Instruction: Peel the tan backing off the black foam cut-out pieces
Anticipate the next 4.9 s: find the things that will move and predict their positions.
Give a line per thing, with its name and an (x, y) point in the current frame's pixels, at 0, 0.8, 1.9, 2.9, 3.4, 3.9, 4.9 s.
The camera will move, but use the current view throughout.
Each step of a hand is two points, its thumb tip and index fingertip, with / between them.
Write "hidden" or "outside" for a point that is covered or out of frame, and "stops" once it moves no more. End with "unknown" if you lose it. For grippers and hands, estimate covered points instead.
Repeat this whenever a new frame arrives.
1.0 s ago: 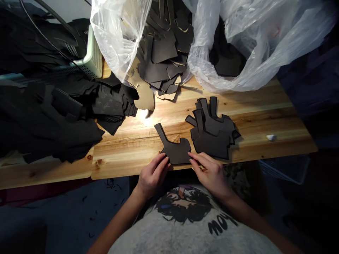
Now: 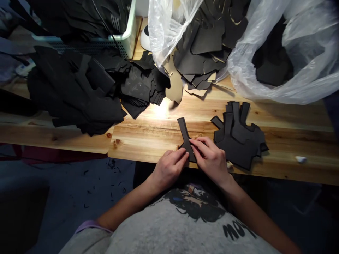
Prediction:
black foam cut-out piece: (189, 149) (194, 151) (195, 151) (250, 140) (241, 135) (249, 122) (276, 129)
stack of black foam cut-outs: (239, 141) (239, 141) (239, 141) (243, 141) (235, 135) (246, 125) (292, 137)
black fabric cut-out piece: hidden hidden hidden hidden hidden (153, 111) (203, 162)
left hand: (186, 160)/(189, 154) (184, 160)/(188, 155) (186, 163)/(188, 154) (139, 101)/(138, 85) (142, 90)/(139, 89) (153, 112)/(154, 115) (179, 121)/(188, 115)
right hand: (193, 145)/(189, 140) (187, 127)/(186, 126) (183, 121)/(185, 122) (236, 166)/(228, 150) (222, 148)/(228, 130) (230, 124)/(230, 111) (219, 110)/(221, 121)

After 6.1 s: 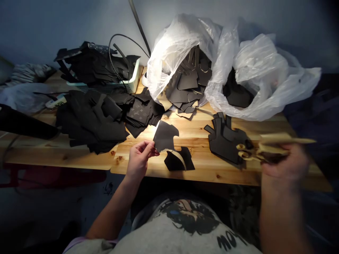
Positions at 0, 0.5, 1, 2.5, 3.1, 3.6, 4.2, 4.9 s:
black foam cut-out piece: (165, 136) (171, 140) (170, 147) (167, 143) (174, 150) (180, 157) stops
tan backing paper: (275, 146) (211, 152) hidden (212, 158) hidden hidden hidden hidden
left hand: (158, 143)/(155, 147) (171, 149)/(168, 156) (173, 152)/(169, 158) (163, 155)/(160, 160) (164, 163)/(161, 157) (170, 171)/(172, 164) stops
right hand: (284, 135)/(280, 146) (182, 153)/(178, 151) (184, 156)/(179, 156) (212, 137)/(210, 139) (241, 206)/(246, 213) (193, 164)/(194, 164) (194, 162)/(189, 159) (189, 161)/(186, 155)

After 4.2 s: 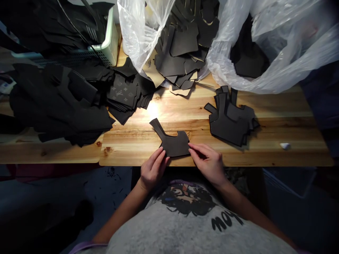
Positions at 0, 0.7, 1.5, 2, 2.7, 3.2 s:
left hand: (166, 159)/(167, 152) (166, 160)/(167, 151) (166, 161)/(166, 153) (165, 158)/(166, 151) (167, 160)/(170, 151) (170, 152)/(170, 146)
right hand: (192, 149)/(186, 146) (186, 148)/(182, 141) (156, 123)/(157, 125) (156, 123)/(159, 122) (156, 124)/(156, 124) (155, 115)/(155, 109)

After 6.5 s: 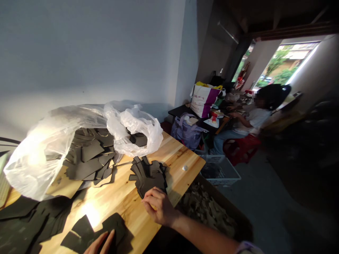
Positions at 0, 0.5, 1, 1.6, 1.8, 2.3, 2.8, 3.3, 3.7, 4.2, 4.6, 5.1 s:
black fabric cut-out piece: hidden hidden (112, 232) (114, 235) (114, 234) (109, 237) (146, 231) (140, 231) (137, 234) stops
small bunch of black fabric cut-outs: hidden hidden (82, 238) outside outside outside outside stops
black foam cut-out piece: hidden hidden hidden hidden hidden (94, 174) (113, 171) (133, 189) (123, 203) (125, 203) (129, 211) (77, 226)
tan backing paper: hidden hidden hidden hidden hidden hidden hidden hidden hidden hidden (132, 209) (187, 178)
right hand: (145, 203)/(144, 206) (145, 203)/(143, 206) (146, 203)/(143, 207) (123, 194)/(121, 194) (110, 182)/(108, 181) (98, 171)/(92, 173) (122, 168)/(125, 159) (142, 192)/(148, 183) (133, 210)/(137, 205) (130, 218)/(132, 222) (125, 224)/(130, 229) (184, 167)/(189, 171)

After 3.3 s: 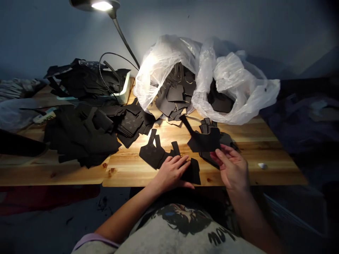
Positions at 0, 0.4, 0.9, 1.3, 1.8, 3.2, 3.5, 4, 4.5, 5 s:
black foam cut-out piece: (204, 140) (197, 146) (199, 148) (204, 157) (165, 138) (187, 166) stops
tan backing paper: hidden hidden hidden (207, 157) (271, 174) (212, 183) (212, 184) (210, 185) (209, 184) (207, 186)
left hand: (195, 188)/(191, 163) (185, 160)/(191, 157) (191, 168)/(196, 164) (195, 168)/(193, 168) (159, 149)/(158, 151) (173, 181)/(175, 170) unknown
right hand: (216, 150)/(220, 146) (205, 158)/(203, 155) (199, 161)/(197, 164) (196, 162)/(197, 168) (279, 162)/(281, 171) (199, 175)/(203, 175) (200, 176)/(201, 175) (200, 178)/(198, 173) (201, 177)/(198, 173) (199, 177)/(195, 173)

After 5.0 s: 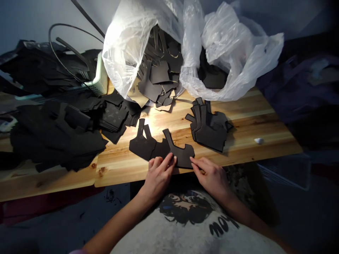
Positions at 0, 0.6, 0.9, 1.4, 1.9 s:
left hand: (170, 166)/(176, 158) (182, 160)/(175, 134) (178, 159)/(183, 141) (175, 160)/(185, 150) (174, 158)/(184, 144)
right hand: (194, 163)/(189, 159) (206, 179)/(202, 179) (246, 168)/(242, 169) (320, 155)/(305, 150) (284, 144)/(271, 137)

